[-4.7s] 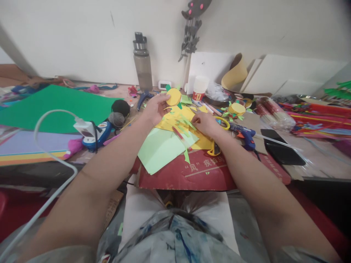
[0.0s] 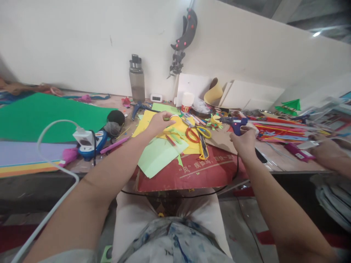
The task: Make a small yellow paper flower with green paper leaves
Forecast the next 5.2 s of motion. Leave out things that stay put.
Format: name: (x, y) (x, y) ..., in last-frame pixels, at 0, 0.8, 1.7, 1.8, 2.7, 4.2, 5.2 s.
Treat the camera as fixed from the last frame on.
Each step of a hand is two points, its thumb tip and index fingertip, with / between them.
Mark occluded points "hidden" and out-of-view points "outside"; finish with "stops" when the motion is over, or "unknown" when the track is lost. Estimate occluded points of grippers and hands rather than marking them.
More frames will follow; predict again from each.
round yellow paper flower with white back: (172, 119) (168, 114) (168, 112) (169, 112) (169, 112) (168, 111) (169, 115)
blue hot glue gun: hidden (206, 110) (197, 117) (196, 117) (194, 119) (196, 118) (220, 133)
left hand: (175, 122)/(173, 118) (165, 114)/(168, 115) (164, 114)/(167, 115) (165, 113)/(167, 116) (166, 113)/(167, 116) (162, 113)/(166, 115) (164, 116)/(167, 114)

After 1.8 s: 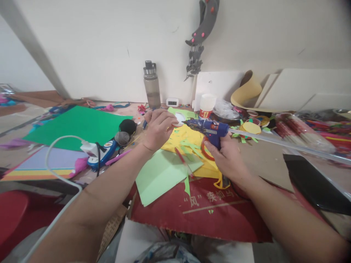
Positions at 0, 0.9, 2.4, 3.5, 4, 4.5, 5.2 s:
blue hot glue gun: (212, 129) (210, 131) (211, 131) (253, 152) (270, 161) (263, 160) (269, 164)

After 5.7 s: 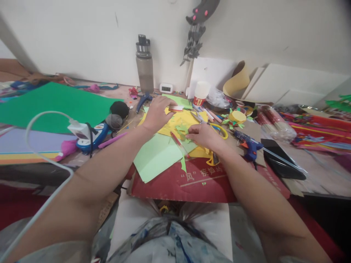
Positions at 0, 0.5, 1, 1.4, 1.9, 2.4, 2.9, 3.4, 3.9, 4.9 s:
round yellow paper flower with white back: (177, 109) (182, 111) (187, 114) (187, 114) (187, 114) (187, 114) (185, 116) (187, 120) (186, 120) (187, 124)
light green paper leaf strip: (183, 129) (204, 112) (197, 115) hidden hidden hidden (194, 116) (196, 109) (194, 116) (197, 111)
left hand: (172, 111)/(175, 108) (175, 111)/(177, 111) (181, 114)/(182, 118) (181, 114)/(182, 118) (181, 115)/(182, 119) (181, 116)/(183, 120) (181, 117)/(183, 117) (186, 124)/(187, 119) (185, 124)/(188, 119) (186, 127)/(188, 123)
right hand: (186, 136)/(191, 139) (199, 113)/(198, 113) (196, 116)/(192, 118) (193, 119)/(188, 121) (192, 121)/(186, 121) (190, 123)/(186, 120) (192, 121)/(190, 116) (196, 118)/(195, 114) (195, 119)/(191, 120) (195, 117)/(195, 122)

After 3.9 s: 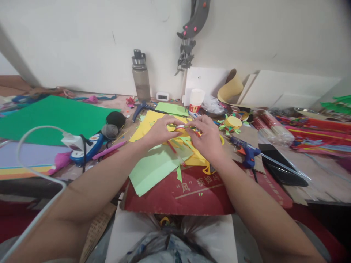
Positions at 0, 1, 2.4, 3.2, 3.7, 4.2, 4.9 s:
round yellow paper flower with white back: (180, 129) (182, 132) (184, 132) (184, 126) (183, 126) (183, 126) (176, 116)
light green paper leaf strip: (188, 125) (191, 119) (190, 119) hidden hidden hidden (168, 99)
left hand: (181, 133)/(183, 127) (181, 135)/(183, 131) (184, 137)/(184, 130) (184, 129)/(180, 122) (184, 129)/(181, 124) (183, 129)/(180, 124) (178, 122)/(173, 116)
right hand: (189, 128)/(185, 129) (189, 126)/(190, 131) (192, 120)/(190, 124) (184, 128)/(186, 128) (185, 128)/(186, 127) (185, 127)/(185, 126) (191, 124)/(190, 123)

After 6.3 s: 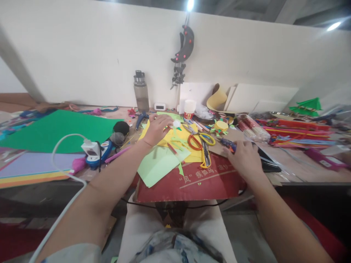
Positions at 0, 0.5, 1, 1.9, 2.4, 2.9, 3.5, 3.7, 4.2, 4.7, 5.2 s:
blue hot glue gun: (233, 145) (239, 145) (226, 115) (201, 123) (200, 124) (201, 123) (202, 123) stops
light green paper leaf strip: (171, 134) (171, 136) (172, 133) (168, 132) (168, 133) (168, 132) (167, 130) (167, 130) stops
right hand: (224, 148)/(233, 144) (241, 151)/(247, 147) (215, 126)/(221, 121) (197, 133)/(194, 126) (197, 134)/(194, 124) (197, 133)/(194, 123) (198, 133)/(195, 125) (198, 133)/(195, 124) (198, 131)/(195, 120) stops

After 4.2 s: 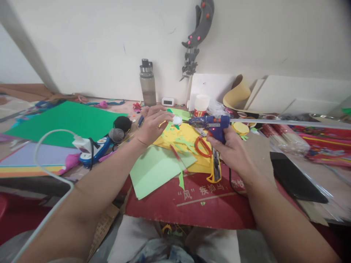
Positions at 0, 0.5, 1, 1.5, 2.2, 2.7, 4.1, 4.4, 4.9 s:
round yellow paper flower with white back: (177, 121) (178, 121) (177, 121) (180, 123) (177, 121) (177, 120) (181, 124) (182, 127) (184, 129)
blue hot glue gun: (215, 124) (215, 124) (215, 123) (258, 134) (249, 155) stops
light green paper leaf strip: (169, 127) (170, 126) (169, 126) hidden hidden hidden (172, 135) (173, 137) (177, 140)
light green paper leaf strip: hidden hidden hidden hidden hidden (180, 141) (198, 119) (194, 122) (201, 122)
left hand: (169, 120)/(172, 122) (171, 123)/(172, 122) (172, 124)/(173, 122) (170, 122)/(175, 123) (172, 122)/(175, 121) (171, 120)/(174, 119) (174, 125)/(175, 126) (175, 126)/(177, 128) (178, 129)/(179, 131)
right hand: (207, 136)/(205, 120) (208, 136)/(205, 124) (208, 136)/(207, 122) (247, 142)/(250, 139) (252, 162)/(254, 154) (185, 152)/(185, 150) (199, 129)/(194, 125) (201, 124)/(196, 123) (201, 123)/(201, 123)

